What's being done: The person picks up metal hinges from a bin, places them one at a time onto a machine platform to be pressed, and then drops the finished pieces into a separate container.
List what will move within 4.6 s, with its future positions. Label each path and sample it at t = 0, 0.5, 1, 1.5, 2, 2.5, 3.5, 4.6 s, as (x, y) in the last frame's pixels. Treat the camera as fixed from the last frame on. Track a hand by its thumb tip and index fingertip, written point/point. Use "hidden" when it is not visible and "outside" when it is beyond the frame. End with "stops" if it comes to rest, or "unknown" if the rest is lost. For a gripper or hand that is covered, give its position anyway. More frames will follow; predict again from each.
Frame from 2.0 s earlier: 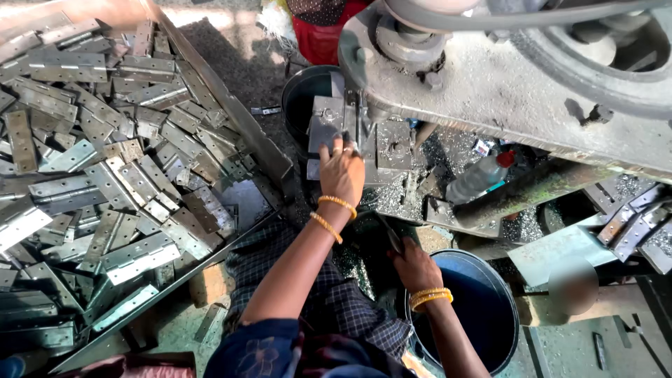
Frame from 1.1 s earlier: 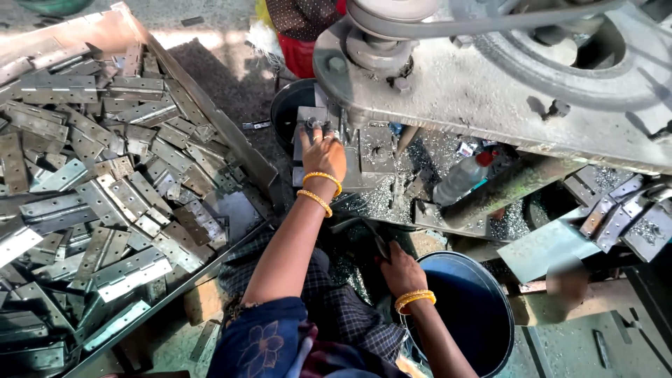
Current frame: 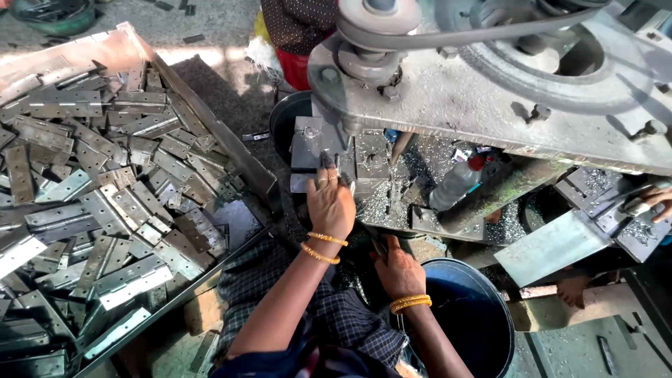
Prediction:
dark bent machine lever: (376, 243) (375, 260) (380, 260) (379, 255) (378, 255) (350, 227) (367, 228) (374, 260)
steel hinge: (336, 160) (335, 160) (338, 155) (333, 146) (328, 138) hidden hidden hidden
steel hinge: hidden hidden hidden hidden hidden (128, 203) (338, 177) (330, 151)
left hand: (346, 189)/(340, 190) (339, 191)/(335, 182) (337, 184)/(333, 178) (336, 173)/(335, 175) (333, 168)/(331, 160) (162, 235)/(153, 227) (346, 202)/(345, 188) (330, 182)/(329, 178)
right hand: (373, 253)/(385, 238) (374, 277)/(385, 266) (379, 278)/(390, 266) (379, 273)/(392, 264) (377, 276)/(389, 271) (366, 226)/(372, 219) (372, 238)/(383, 226) (377, 280)/(388, 271)

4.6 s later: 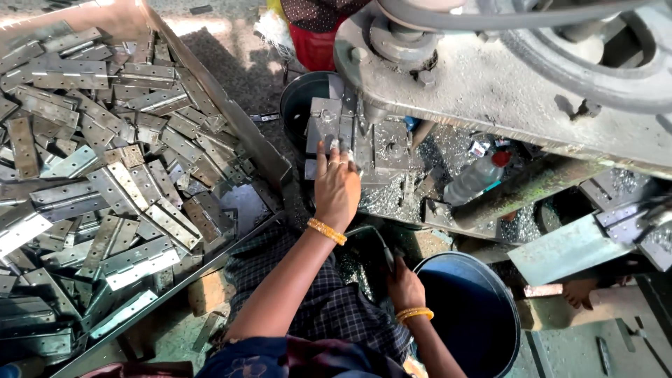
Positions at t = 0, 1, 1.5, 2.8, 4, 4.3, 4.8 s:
dark bent machine lever: (384, 250) (389, 250) (383, 229) (390, 247) (386, 250) (397, 244) (374, 223)
steel hinge: (352, 136) (355, 125) (365, 143) (360, 155) (353, 120) hidden hidden
dark steel hinge: (211, 215) (211, 215) (211, 215) (211, 215) (211, 215) (211, 215) (186, 206)
left hand: (350, 168)/(349, 164) (353, 143)/(353, 140) (381, 169)/(385, 160) (357, 182)/(353, 179) (360, 149)/(351, 139) (292, 174)/(286, 157) (216, 223)/(200, 214)
right hand: (387, 271)/(399, 262) (389, 269)/(400, 258) (386, 241)/(400, 227) (388, 262)/(400, 257) (386, 270)/(398, 261) (403, 252)/(417, 243) (394, 223)/(399, 216)

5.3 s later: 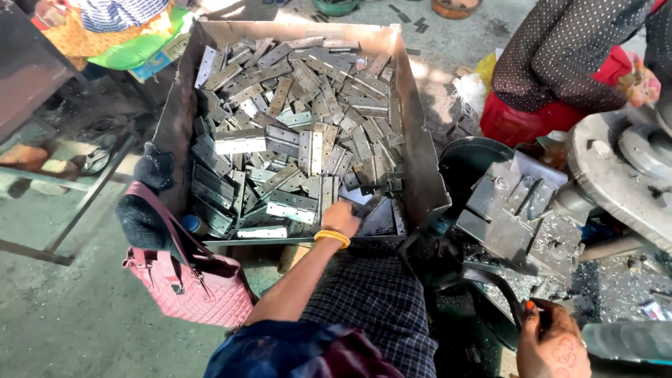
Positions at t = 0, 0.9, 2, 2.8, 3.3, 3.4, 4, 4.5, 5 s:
dark bent machine lever: (508, 294) (531, 330) (512, 362) (509, 364) (523, 342) (523, 348) (526, 352) (521, 349) (512, 352)
dark steel hinge: (366, 208) (536, 250) (549, 231) (556, 219) (574, 251) (544, 256) (540, 254) (537, 258) (544, 250)
left hand: (357, 219)/(356, 213) (525, 290)/(524, 272) (525, 264)/(518, 261) (536, 235)/(533, 236) (565, 276)/(576, 270) (600, 275)/(600, 268) (516, 270)/(516, 255) (524, 288)/(515, 282) (518, 273)/(513, 278)
right hand: (535, 315)/(540, 308) (523, 339)/(548, 334) outside outside (515, 353)/(535, 346) (516, 353)/(537, 348) (510, 357)/(540, 353) (503, 361)/(536, 354) (504, 368)/(518, 370)

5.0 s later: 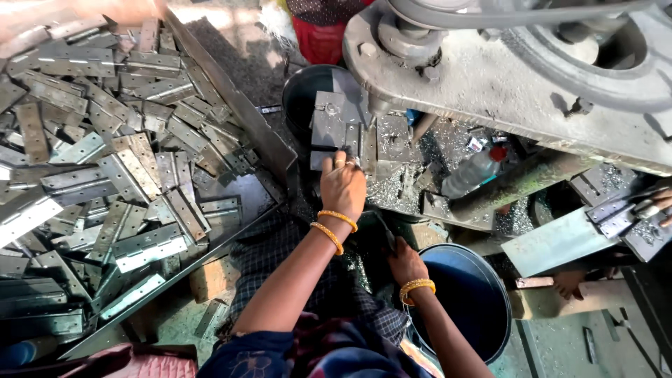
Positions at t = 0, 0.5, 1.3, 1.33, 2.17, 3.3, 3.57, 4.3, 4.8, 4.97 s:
dark bent machine lever: (385, 231) (391, 225) (387, 224) (387, 221) (377, 229) (388, 206) (388, 207) (390, 243) stops
dark steel hinge: (358, 147) (362, 141) (362, 128) (362, 127) (321, 114) hidden hidden hidden hidden hidden
steel hinge: (187, 214) (187, 214) (187, 214) (187, 214) (187, 214) (221, 203) (350, 164) (357, 146) (359, 136) (360, 125)
left hand: (355, 173)/(355, 179) (357, 163)/(355, 168) (359, 154)/(358, 158) (360, 153)/(358, 157) (324, 147)/(324, 132) (225, 216)/(219, 205) (343, 169)/(341, 158) (362, 175)/(355, 168) (357, 165)/(354, 163) (360, 154)/(357, 151)
right hand: (385, 246)/(395, 241) (390, 232)/(401, 231) (386, 234)/(397, 232) (386, 235)/(397, 233) (383, 255)/(394, 246) (399, 222)/(407, 221) (396, 224)/(406, 215) (388, 257)/(400, 252) (390, 251)/(400, 252) (387, 254)/(395, 254)

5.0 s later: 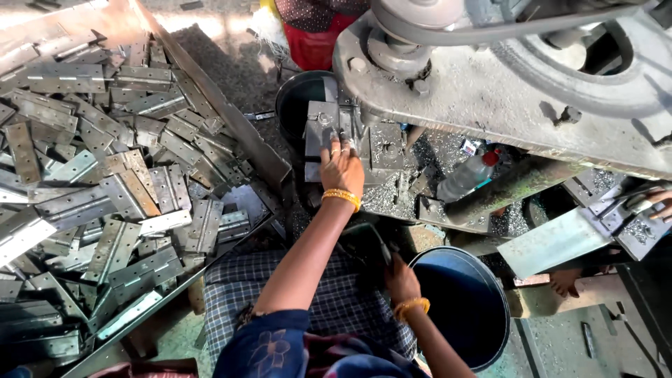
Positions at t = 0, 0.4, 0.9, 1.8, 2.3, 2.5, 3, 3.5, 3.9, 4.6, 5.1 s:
dark bent machine lever: (382, 248) (383, 246) (381, 228) (386, 245) (386, 237) (382, 244) (388, 247) (380, 239) (384, 238) stops
steel hinge: (352, 130) (352, 117) (359, 189) (358, 156) (355, 149) (355, 145) (360, 135) (329, 128) hidden hidden hidden
grey steel hinge: (204, 226) (204, 226) (204, 226) (204, 226) (204, 226) (204, 226) (204, 226) (204, 226) (194, 213) (331, 168) (353, 149)
left hand: (353, 158)/(350, 154) (348, 139)/(346, 134) (350, 198)/(352, 193) (351, 176)/(350, 170) (357, 174)/(353, 171) (357, 176)/(354, 176) (355, 155)/(355, 153) (333, 154)/(330, 143) (206, 232)/(179, 220) (327, 180)/(321, 167) (351, 177)/(352, 170)
right hand: (382, 255)/(390, 255) (383, 259)/(391, 253) (380, 239)/(391, 229) (383, 259)/(391, 250) (386, 250)/(395, 247) (383, 262)/(393, 254) (385, 260)/(392, 254) (379, 258)/(389, 256) (379, 254)/(391, 258) (380, 255)/(388, 252) (385, 259)/(398, 249)

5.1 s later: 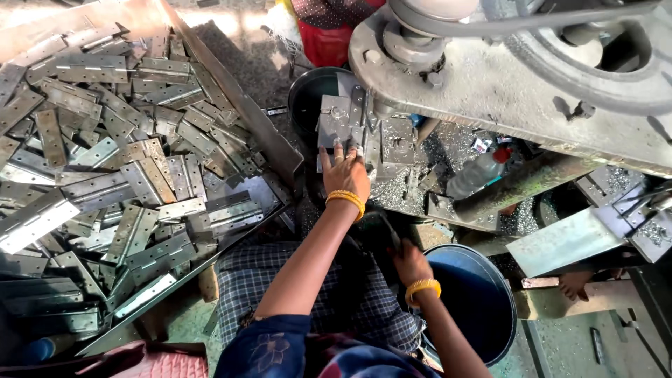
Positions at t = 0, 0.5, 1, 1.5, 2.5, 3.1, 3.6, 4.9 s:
dark bent machine lever: (392, 233) (399, 226) (399, 224) (394, 233) (390, 222) (391, 219) (389, 230) (391, 233)
grey steel hinge: (363, 136) (365, 117) (364, 123) (366, 107) (370, 168) (362, 154) (357, 139) hidden
left hand: (359, 167)/(360, 160) (363, 159)/(361, 150) (364, 164)/(360, 160) (365, 143)/(363, 138) (371, 180)/(372, 181) (359, 177)/(357, 177) (354, 164)/(351, 159) (268, 187)/(265, 165)
right hand: (390, 249)/(403, 240) (397, 238)/(412, 226) (397, 237)/(408, 235) (397, 247)/(403, 238) (387, 233)/(398, 227) (384, 230)/(401, 225) (387, 240)/(398, 236) (390, 253)/(399, 248)

